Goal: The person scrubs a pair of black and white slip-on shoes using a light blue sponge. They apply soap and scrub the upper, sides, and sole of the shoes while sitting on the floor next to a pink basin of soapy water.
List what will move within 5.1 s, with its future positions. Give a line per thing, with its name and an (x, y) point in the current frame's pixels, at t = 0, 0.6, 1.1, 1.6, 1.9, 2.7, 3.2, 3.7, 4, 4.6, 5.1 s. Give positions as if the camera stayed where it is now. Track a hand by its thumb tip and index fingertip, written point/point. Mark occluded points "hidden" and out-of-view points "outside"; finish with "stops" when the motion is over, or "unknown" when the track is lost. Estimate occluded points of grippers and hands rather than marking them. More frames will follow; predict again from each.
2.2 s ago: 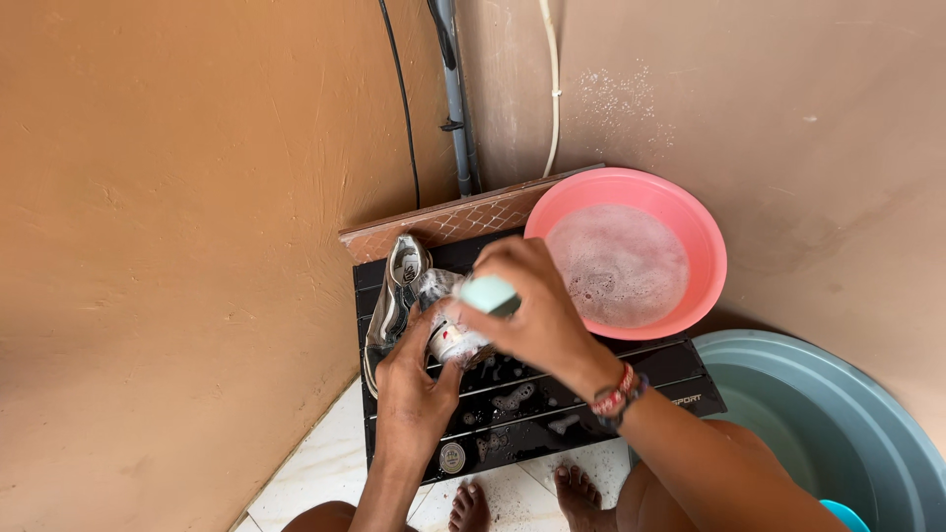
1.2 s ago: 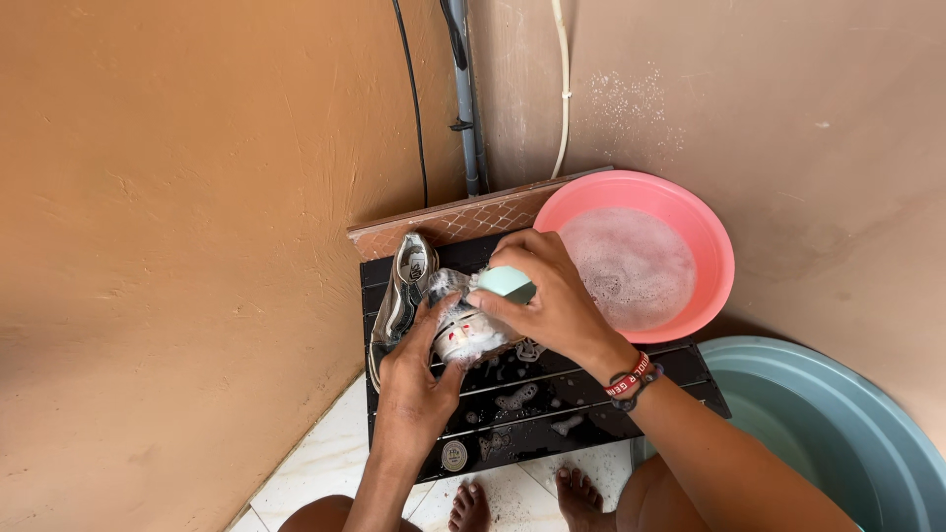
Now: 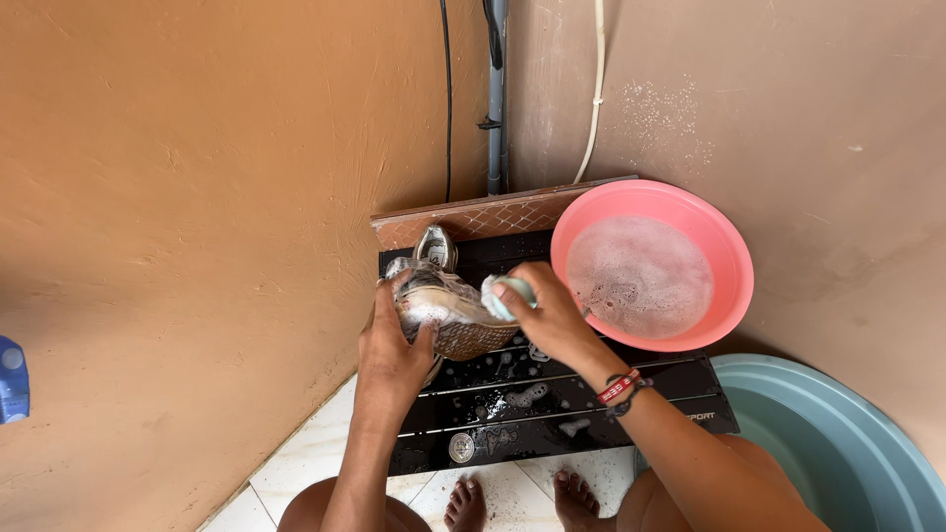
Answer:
light blue scrub brush: (507, 296) (489, 307) (485, 302) (483, 308) (495, 314) (506, 321) (504, 312) (494, 312) (507, 314) (492, 314) (495, 313)
left hand: (430, 330)/(406, 273) (439, 332)/(434, 274) (433, 337)/(426, 282) (430, 338)/(422, 281) (430, 330)/(421, 278) (434, 338)/(432, 282) (432, 338)/(432, 280) (436, 331)/(432, 278) (430, 329)/(420, 274) (443, 342)/(450, 280) (453, 343)/(461, 281)
right hand: (501, 292)/(508, 289) (477, 297)/(474, 294) (478, 296)/(469, 298) (478, 300)/(471, 311) (478, 311)/(489, 320) (487, 313)/(527, 321) (488, 304)/(512, 320) (480, 314)/(502, 327) (491, 311)/(524, 322) (469, 321)/(517, 324) (474, 327)/(501, 333)

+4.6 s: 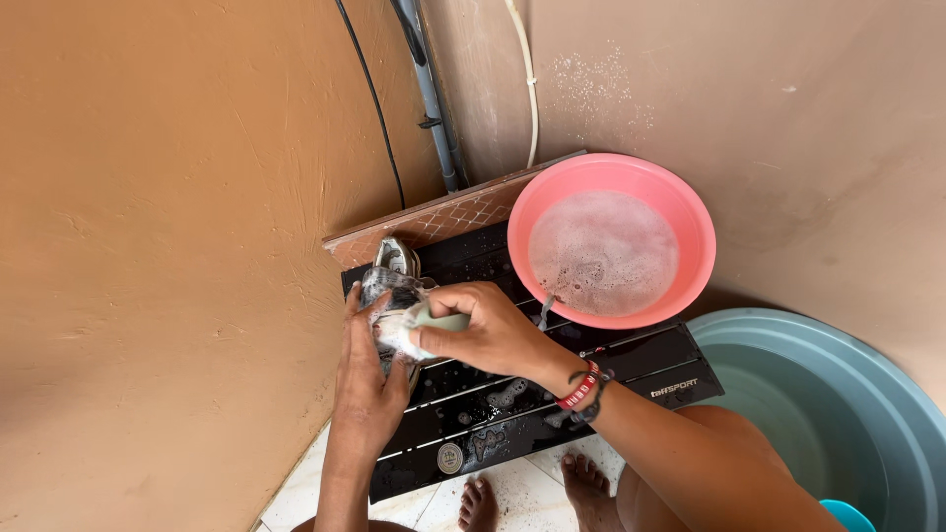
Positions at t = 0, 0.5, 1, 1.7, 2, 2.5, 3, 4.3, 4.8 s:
black and white soapy sneaker: (396, 316) (402, 321) (413, 324) (412, 318) (406, 317) (409, 310) (418, 326) (401, 319) (402, 325)
light blue scrub brush: (433, 327) (435, 326) (451, 304) (454, 316) (440, 311) (425, 361) (439, 298) (435, 306) (441, 324)
left hand: (394, 362)/(389, 298) (404, 362)/(397, 298) (402, 362)/(401, 295) (411, 361)/(407, 300) (411, 364)/(403, 298) (434, 358)/(413, 303) (440, 363)/(410, 302) (390, 330)/(363, 288) (395, 343)/(360, 287)
right hand: (410, 338)/(461, 332) (415, 344)/(445, 345) (427, 309)/(461, 309) (436, 343)/(457, 333) (423, 336)/(443, 332) (398, 399)/(427, 377) (411, 313)/(452, 308) (412, 312)/(446, 316) (433, 314)/(444, 334)

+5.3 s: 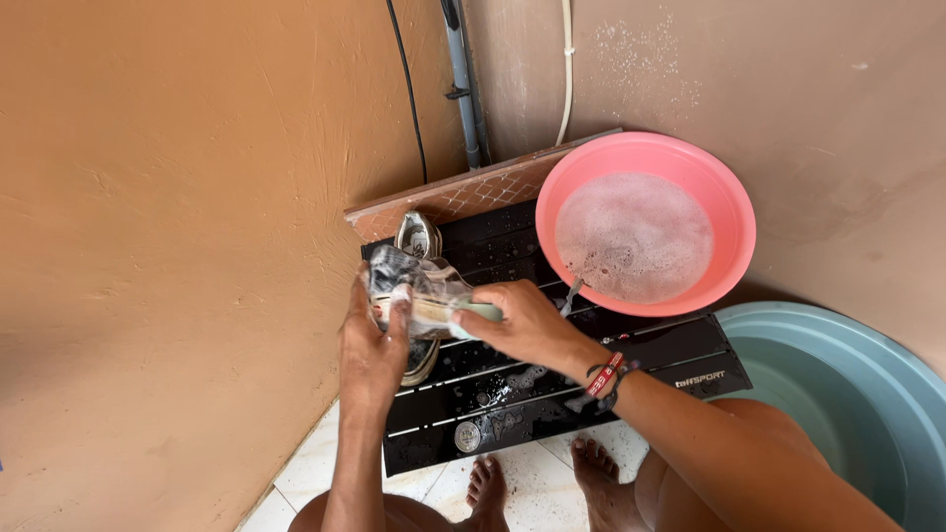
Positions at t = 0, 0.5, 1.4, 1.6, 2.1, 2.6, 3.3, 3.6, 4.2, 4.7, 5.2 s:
black and white soapy sneaker: (424, 297) (415, 298) (462, 373) (478, 394) (500, 357) (532, 358) (526, 347) (509, 355) (494, 360) (482, 376) (503, 364)
light blue scrub brush: (475, 319) (444, 318) (523, 295) (524, 303) (520, 322) (534, 297) (541, 282) (541, 283) (506, 346) (496, 390) (506, 396)
left hand: (400, 304)/(368, 266) (399, 308)/(366, 277) (484, 403)/(413, 362) (485, 442)/(425, 419) (526, 423)/(493, 413) (566, 432)/(488, 394) (522, 369)/(490, 334) (503, 373)/(473, 340) (477, 372)/(466, 338) (471, 369)/(482, 307) (506, 329)/(501, 294)
right hand: (457, 320)/(466, 332) (432, 318)/(439, 325) (511, 285)/(525, 295) (501, 296)/(557, 292) (501, 321)/(550, 322) (511, 292)/(564, 289) (523, 278)/(548, 286) (524, 280)/(547, 288) (494, 364)/(507, 357) (490, 401)/(495, 392) (502, 413)/(506, 400)

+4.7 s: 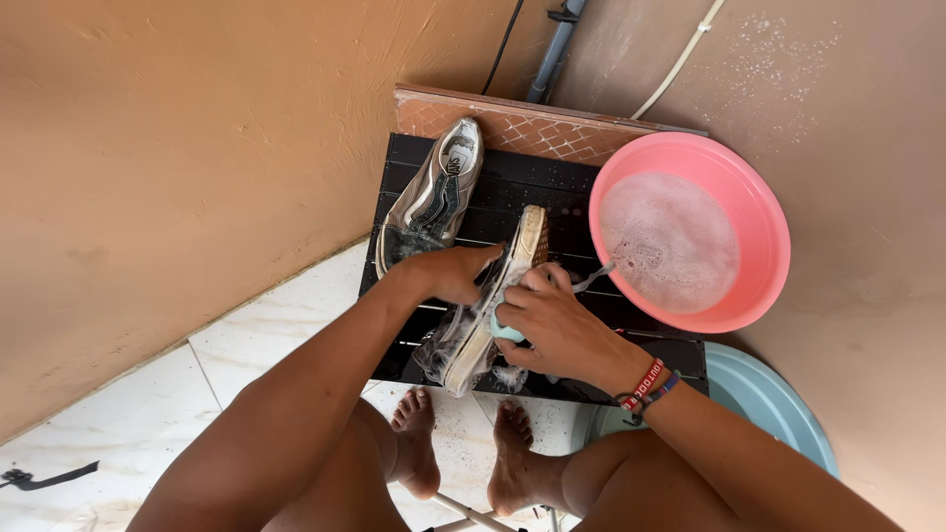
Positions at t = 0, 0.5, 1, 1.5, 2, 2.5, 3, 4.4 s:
black and white soapy sneaker: (485, 306) (505, 303) stops
light blue scrub brush: (507, 325) (517, 335) (513, 364) (535, 306) (535, 312) (539, 316) (534, 333) (506, 406)
left hand: (480, 296)/(512, 240) (527, 271)/(529, 235) (524, 289)/(552, 205) (520, 280)/(569, 228) (526, 279)/(569, 233) (522, 274)/(556, 226) (524, 298)/(556, 230) (514, 303)/(552, 234)
right hand: (498, 333)/(504, 327) (506, 349)/(515, 339) (499, 374)/(503, 362) (523, 335)/(524, 319) (521, 342)/(525, 325) (527, 343)/(529, 329) (517, 363)/(525, 357) (501, 429)/(511, 420)

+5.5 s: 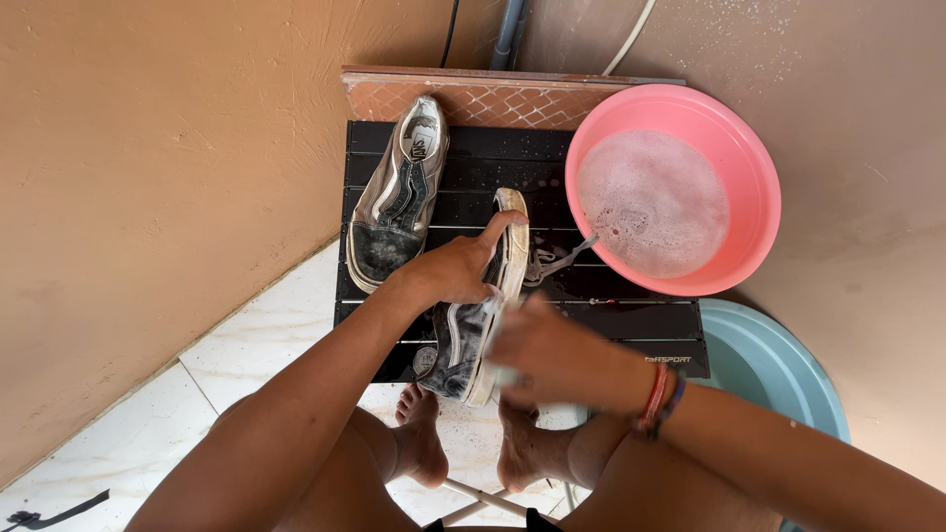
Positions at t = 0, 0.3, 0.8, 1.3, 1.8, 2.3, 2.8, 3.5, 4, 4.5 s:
light blue scrub brush: (503, 362) (519, 312) (501, 364) (497, 414) (502, 398) (520, 312) (518, 307) (513, 379) (513, 323) (514, 328)
left hand: (489, 291)/(520, 217) (494, 291)/(524, 218) (492, 290)/(522, 217) (497, 302)/(523, 227) (497, 293)/(523, 216) (492, 293)/(523, 216) (487, 293)/(518, 218) (500, 283)/(521, 217) (508, 273)/(514, 196) (512, 252)/(517, 184)
right hand: (500, 391)/(494, 369) (515, 336)/(513, 320) (499, 388)/(492, 368) (492, 442)/(492, 430) (505, 417)/(491, 400) (520, 335)/(521, 323) (519, 329)/(523, 313) (502, 399)/(508, 383) (505, 359)/(512, 334) (505, 360)/(521, 344)

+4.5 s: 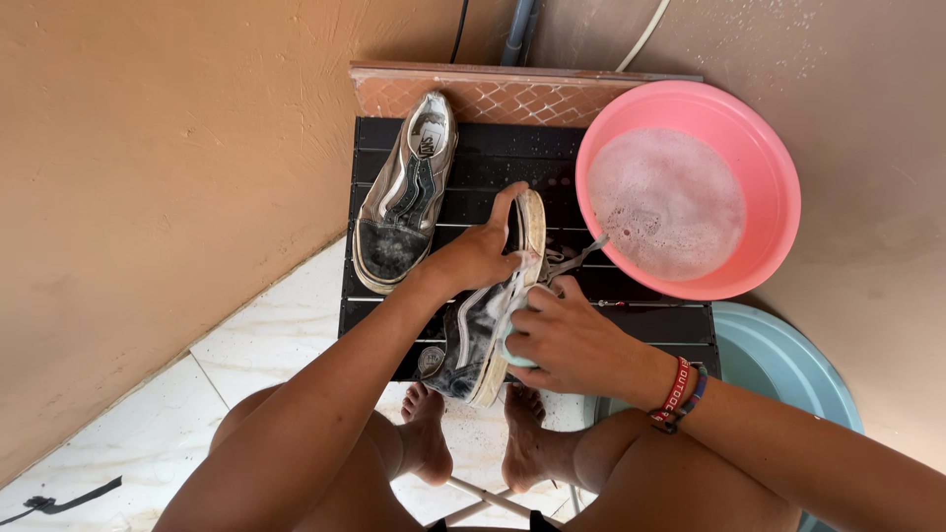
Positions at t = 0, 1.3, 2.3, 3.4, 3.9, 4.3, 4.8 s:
light blue scrub brush: (519, 332) (520, 360) (515, 356) (517, 363) (519, 379) (520, 385) (528, 338)
left hand: (518, 255)/(524, 186) (501, 309)/(547, 231) (472, 362)/(532, 251) stops
right hand: (509, 365)/(526, 349) (510, 394)/(517, 377) (502, 398)/(510, 370) (510, 398)/(520, 372) (509, 412)/(514, 394) (509, 421)/(517, 400) (510, 362)/(529, 337)

